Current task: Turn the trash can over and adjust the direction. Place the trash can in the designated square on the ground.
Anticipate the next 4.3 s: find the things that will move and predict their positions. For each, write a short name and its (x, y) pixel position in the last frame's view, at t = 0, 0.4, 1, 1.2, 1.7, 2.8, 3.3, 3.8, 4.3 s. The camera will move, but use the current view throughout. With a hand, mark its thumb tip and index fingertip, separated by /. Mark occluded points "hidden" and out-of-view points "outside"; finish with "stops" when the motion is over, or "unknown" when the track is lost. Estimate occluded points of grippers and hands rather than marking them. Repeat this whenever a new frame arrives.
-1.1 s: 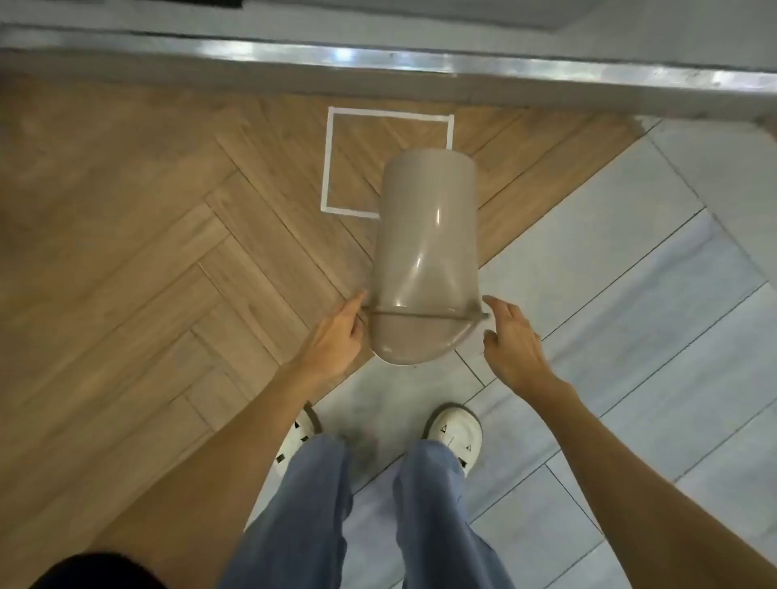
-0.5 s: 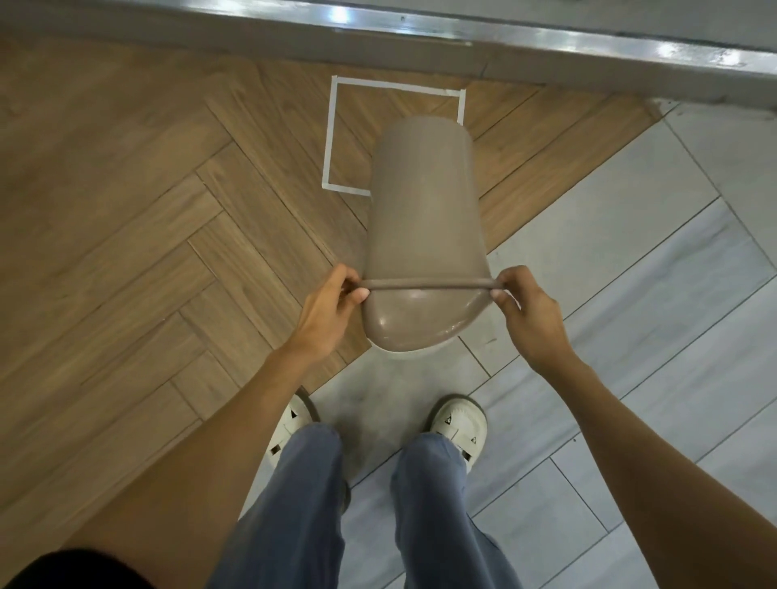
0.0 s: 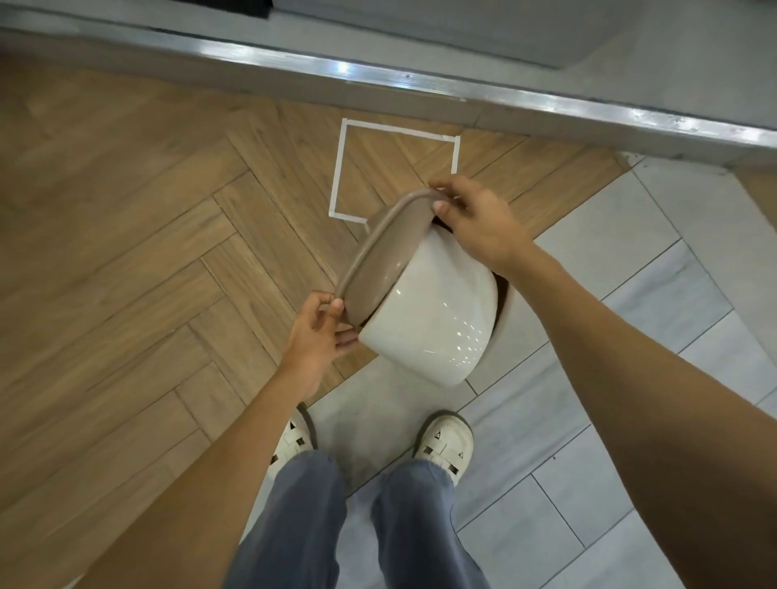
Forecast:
brown trash can with white swing lid: (422, 287) (415, 266) (418, 254) (417, 253) (402, 231) (401, 175) (413, 128) (417, 109) (417, 105)
left hand: (338, 299)/(345, 305) (328, 285)/(338, 290) (334, 301)/(346, 304) (335, 299)/(348, 302) (332, 293)/(336, 294) (339, 128)/(348, 148) (360, 67)/(364, 97) (363, 37)/(366, 71) (356, 22)/(347, 42)
right hand: (438, 202)/(431, 179) (419, 206)/(422, 169) (410, 209)/(411, 181) (431, 215)/(418, 202) (486, 233)/(474, 219) (473, 167)/(475, 162) (482, 107)/(474, 108) (487, 83)/(472, 88) (494, 71)/(502, 79)

